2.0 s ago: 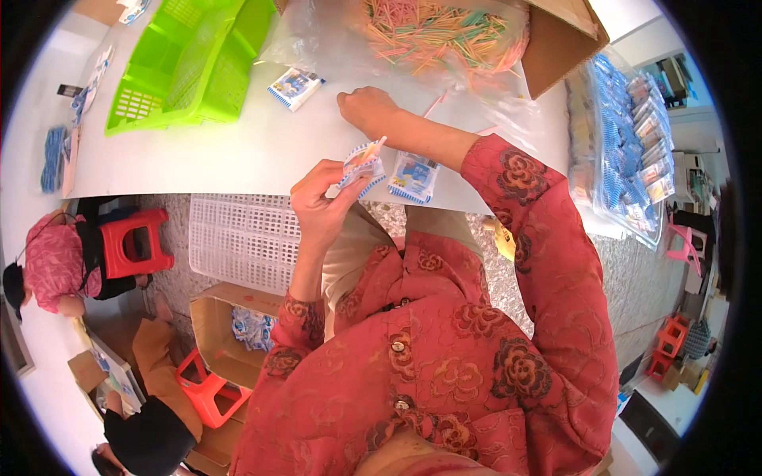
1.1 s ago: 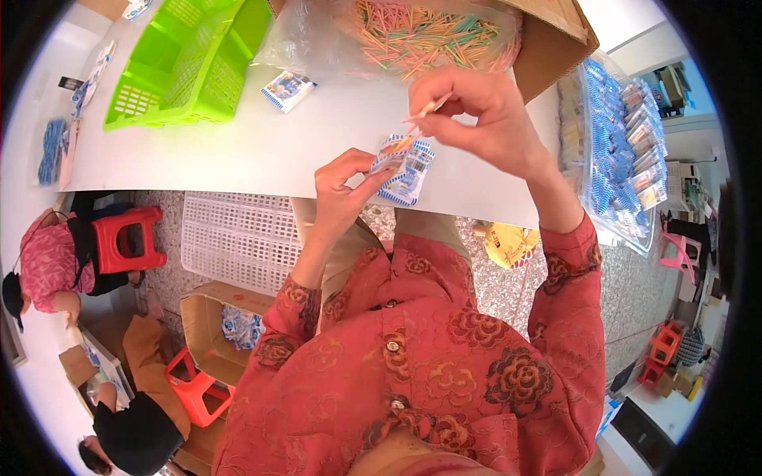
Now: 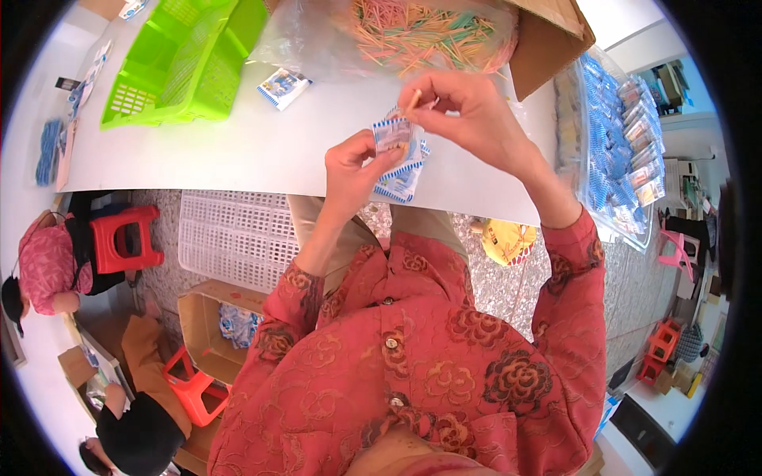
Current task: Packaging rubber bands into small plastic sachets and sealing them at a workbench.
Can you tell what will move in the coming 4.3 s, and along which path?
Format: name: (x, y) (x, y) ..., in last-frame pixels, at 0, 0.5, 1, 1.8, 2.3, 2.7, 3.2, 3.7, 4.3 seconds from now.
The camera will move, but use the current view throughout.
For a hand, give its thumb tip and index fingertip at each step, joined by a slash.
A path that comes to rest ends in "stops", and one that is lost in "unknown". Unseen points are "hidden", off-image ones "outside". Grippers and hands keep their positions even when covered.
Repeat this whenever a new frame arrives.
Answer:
blue-and-white plastic sachet: (394, 137) (404, 119) (418, 129) (413, 175) (388, 171) (380, 174) (368, 170) (368, 163) (363, 151)
small bunch of pink and orange bands: (411, 107) (407, 85) hidden hidden hidden hidden hidden hidden hidden
left hand: (396, 152)/(396, 145) (404, 127)/(402, 122) (411, 143)/(415, 128) (399, 189)/(401, 180) (389, 194)/(390, 178) (379, 194)/(382, 176) (370, 188)/(369, 172) (367, 180)/(368, 164) (364, 164)/(360, 152)
right hand: (414, 112)/(407, 105) (412, 73)/(401, 64) (445, 119)/(434, 109) (418, 188)/(415, 175) (436, 168)/(435, 158) (463, 130)/(460, 128) (431, 29)/(430, 30) (413, 30)/(409, 26) (438, 56)/(444, 55)

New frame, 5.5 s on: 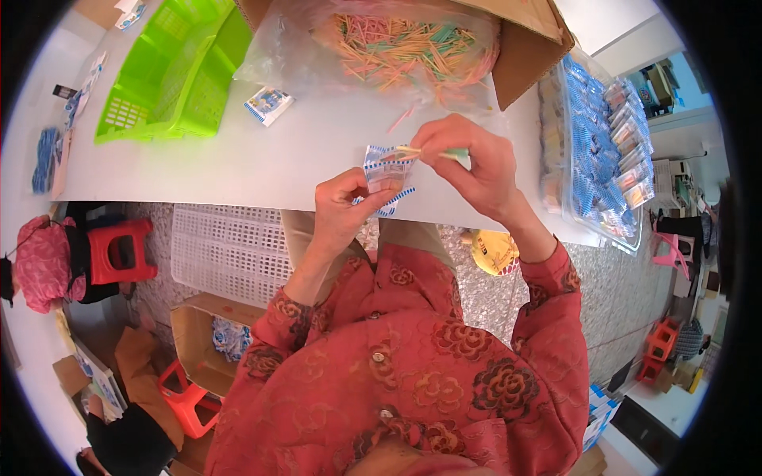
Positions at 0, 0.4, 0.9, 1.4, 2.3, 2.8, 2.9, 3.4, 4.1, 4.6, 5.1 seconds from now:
blue-and-white plastic sachet: (388, 178) (394, 177) (399, 164) (394, 152) (410, 170) (485, 133) stops
blue-and-white plastic sachet: (379, 157) (379, 157) (379, 157) (379, 157) (379, 157) (379, 157) (379, 157) (379, 157) (385, 179) stops
small bunch of green and orange bands: (426, 154) (423, 150) (412, 147) hidden hidden hidden hidden hidden hidden hidden hidden
left hand: (389, 194)/(381, 193) (391, 193)/(385, 187) (392, 182)/(391, 171) (367, 156)/(380, 152) (385, 182)/(384, 172) (354, 176)/(356, 168) (346, 174)/(345, 163) (371, 182)/(357, 165) (379, 181)/(373, 178) (385, 189)/(381, 183) (382, 187)/(371, 190)
right hand: (426, 157)/(427, 148) (427, 160)/(422, 147) (412, 136)/(393, 118) (419, 136)/(399, 118) (409, 185)/(405, 170) (482, 130)/(480, 124) (482, 130)/(483, 125) (450, 151)/(463, 133) (408, 169)/(412, 165) (400, 176)/(400, 163) (407, 183)/(403, 165)

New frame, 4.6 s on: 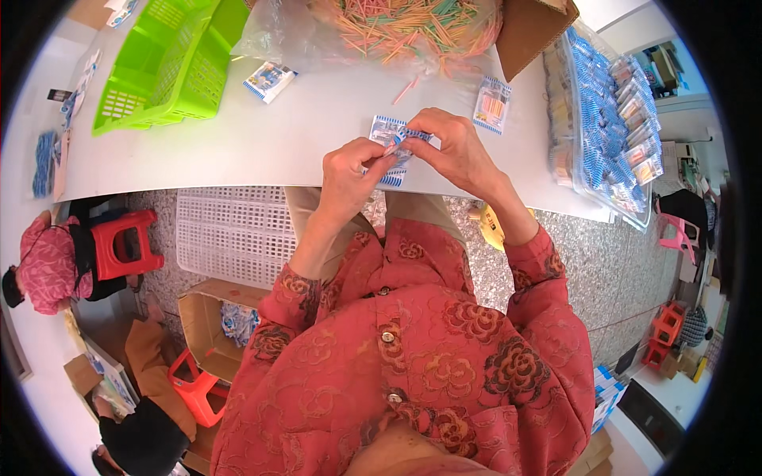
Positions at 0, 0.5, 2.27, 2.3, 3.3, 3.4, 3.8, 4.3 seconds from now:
blue-and-white plastic sachet: (399, 145) (397, 145) (370, 134) (367, 133) (356, 127) stops
left hand: (391, 160)/(387, 154) (388, 158)/(377, 162) (384, 153)/(379, 153) (382, 152)/(377, 153) (367, 152)/(360, 159) stops
right hand: (406, 146)/(405, 132) (414, 151)/(409, 131) (382, 137)/(386, 132) (383, 130)/(385, 123) (441, 51)/(447, 41) (442, 49)/(445, 42) (453, 26)/(446, 20) (438, 34)/(430, 26)

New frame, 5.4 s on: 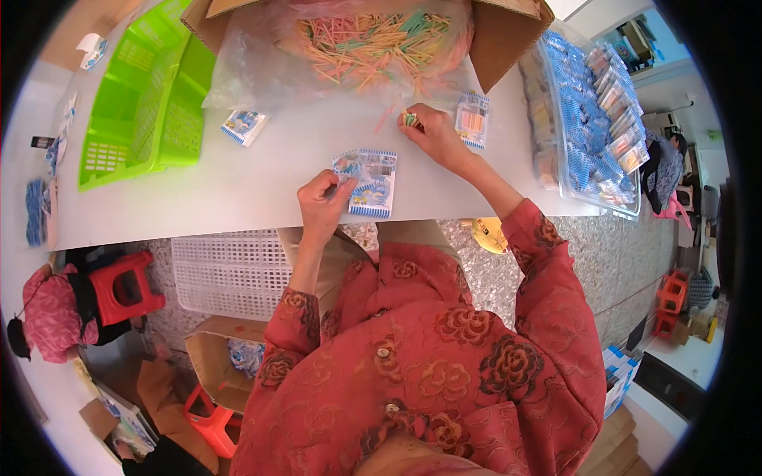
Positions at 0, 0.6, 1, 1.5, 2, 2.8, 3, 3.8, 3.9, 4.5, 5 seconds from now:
blue-and-white plastic sachet: (348, 168) (362, 169) (373, 158) (377, 154) (375, 132) (368, 139) (334, 137) (344, 142) (343, 142) (326, 148) (341, 150)
bunch of multicolored bands: (410, 119) (417, 111) (402, 123) (398, 122) (379, 119) (367, 133) (329, 132) (342, 140) (342, 140) (323, 145) (340, 147)
single pink band: (383, 120) (383, 120) (383, 120) (383, 120) (383, 120) (383, 120) (383, 120) (355, 106) (345, 120) hidden hidden
single orange band: hidden (426, 81) (398, 95) (374, 92) hidden hidden hidden hidden hidden hidden (365, 90)
left hand: (351, 181)/(339, 192) (361, 180)/(353, 184) (369, 173)/(361, 172) (373, 166)/(364, 163) (372, 148)/(365, 149) (362, 156)/(355, 152) (337, 156)/(333, 152) (342, 160)/(334, 159) (344, 160)/(336, 159) (326, 163)/(319, 164) (340, 168)/(332, 165)
right hand: (403, 128)/(406, 123) (400, 127)/(397, 127) (386, 144)/(383, 143) (384, 139)/(381, 136) (385, 105)/(370, 105) (353, 104)/(335, 105) (369, 102)/(361, 97) (360, 116)/(360, 110) (354, 128)/(352, 121) (353, 135)/(354, 125) (368, 112)/(355, 86)

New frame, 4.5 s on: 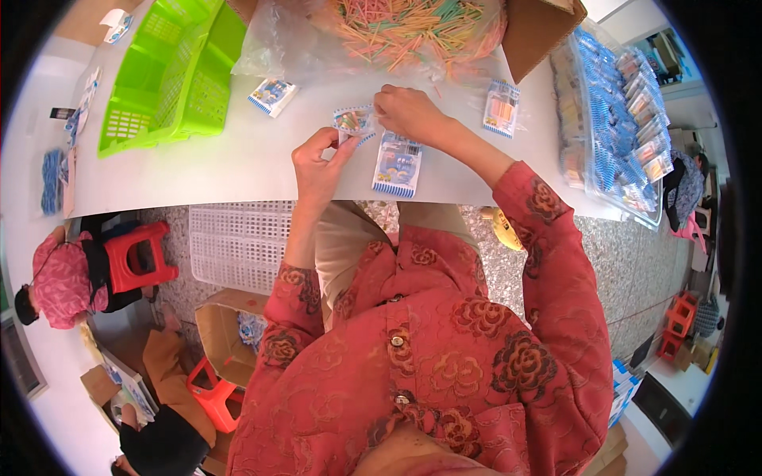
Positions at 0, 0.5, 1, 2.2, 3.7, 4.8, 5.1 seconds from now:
blue-and-white plastic sachet: (354, 124) (369, 126) (377, 124) (390, 118) (500, 117) stops
bunch of multicolored bands: (350, 121) (367, 125) (373, 121) (390, 127) hidden hidden hidden
left hand: (352, 140)/(345, 140) (366, 145)/(358, 142) (375, 146)/(371, 139) (365, 129)/(362, 124) (390, 178)/(372, 149) stops
right hand: (381, 115)/(382, 106) (398, 90)/(386, 64) (392, 113)/(375, 96) (412, 111)/(406, 112) (443, 141)/(446, 113) (408, 142)/(407, 134) (399, 147)/(399, 139)

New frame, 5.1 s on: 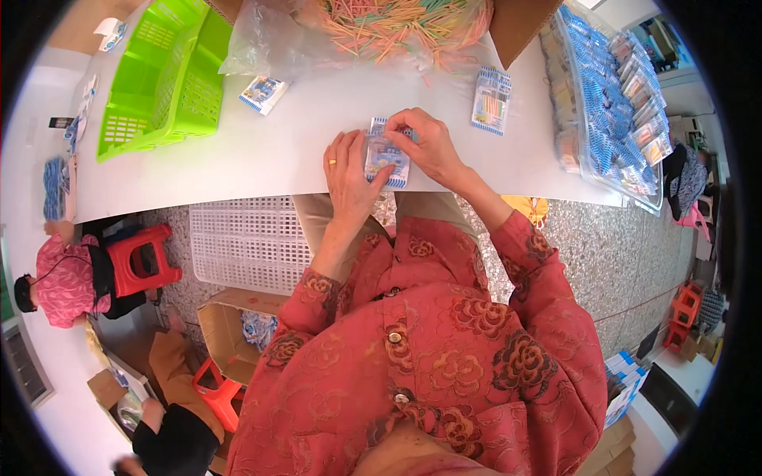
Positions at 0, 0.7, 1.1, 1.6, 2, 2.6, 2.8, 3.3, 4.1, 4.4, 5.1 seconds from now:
blue-and-white plastic sachet: (387, 152) (384, 151) (380, 154) (387, 146) (386, 159) (387, 146) (389, 141) (372, 138) (366, 130) (370, 136) (372, 139)
left hand: (387, 168)/(362, 135) (382, 162)/(367, 143) (383, 162)/(376, 166) (383, 159)/(374, 160) (390, 169)/(381, 166) (388, 152)/(382, 147) (389, 150)/(383, 143) (382, 143)/(379, 135) (366, 147)/(364, 142) (370, 150)/(366, 145) (367, 155)/(365, 149)
right hand: (389, 137)/(390, 129) (396, 140)/(394, 133) (396, 145)/(393, 122) (409, 153)/(401, 141) (401, 170)/(400, 162) (400, 150)/(406, 141) (399, 149)/(405, 142) (384, 142)/(384, 138) (436, 14)/(431, 8) outside (429, 5)/outside

